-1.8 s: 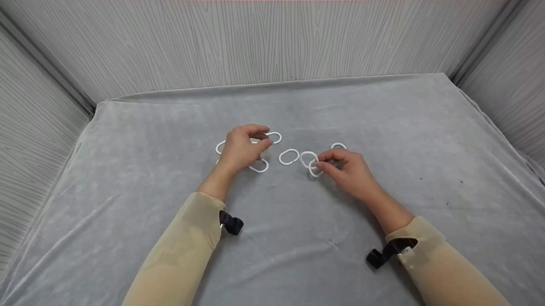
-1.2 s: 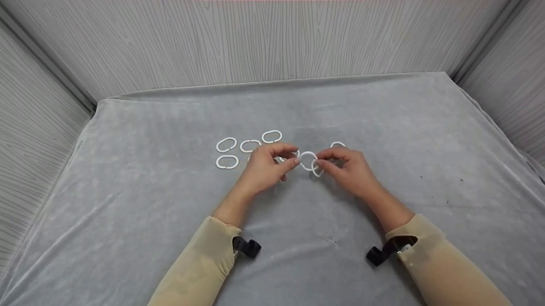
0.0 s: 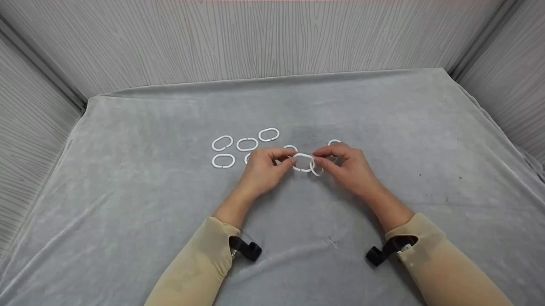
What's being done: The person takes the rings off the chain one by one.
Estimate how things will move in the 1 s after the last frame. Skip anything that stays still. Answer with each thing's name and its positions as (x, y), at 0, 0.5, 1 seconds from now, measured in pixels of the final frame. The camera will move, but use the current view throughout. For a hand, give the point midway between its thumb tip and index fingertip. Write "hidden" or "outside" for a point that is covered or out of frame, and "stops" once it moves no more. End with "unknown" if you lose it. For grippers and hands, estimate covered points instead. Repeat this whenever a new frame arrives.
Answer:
white plastic ring: (303, 162) (296, 154) (301, 157)

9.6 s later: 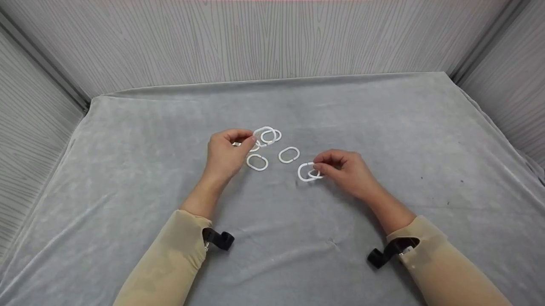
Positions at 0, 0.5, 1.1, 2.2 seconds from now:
white plastic ring: (265, 136) (231, 136) (204, 143) (199, 147)
left hand: (251, 133) (218, 131) (192, 136) (184, 140)

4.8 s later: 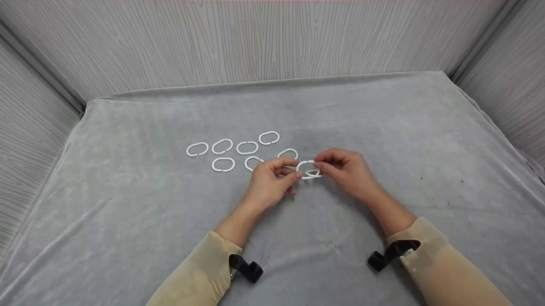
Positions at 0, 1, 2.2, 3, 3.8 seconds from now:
white plastic ring: (308, 169) (299, 163) (295, 159) stops
left hand: (297, 167) (288, 161) (284, 157) stops

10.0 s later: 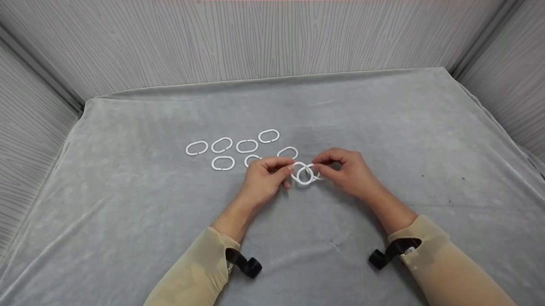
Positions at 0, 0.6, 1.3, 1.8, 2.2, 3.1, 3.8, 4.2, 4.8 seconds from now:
white plastic ring: (301, 173) (301, 175) (301, 175) (301, 175) (300, 176) (299, 167) (246, 147) (214, 149) (194, 163)
left hand: (292, 162) (292, 162) (291, 163) (292, 163) (290, 163) (288, 155) (235, 137) (203, 139) (184, 151)

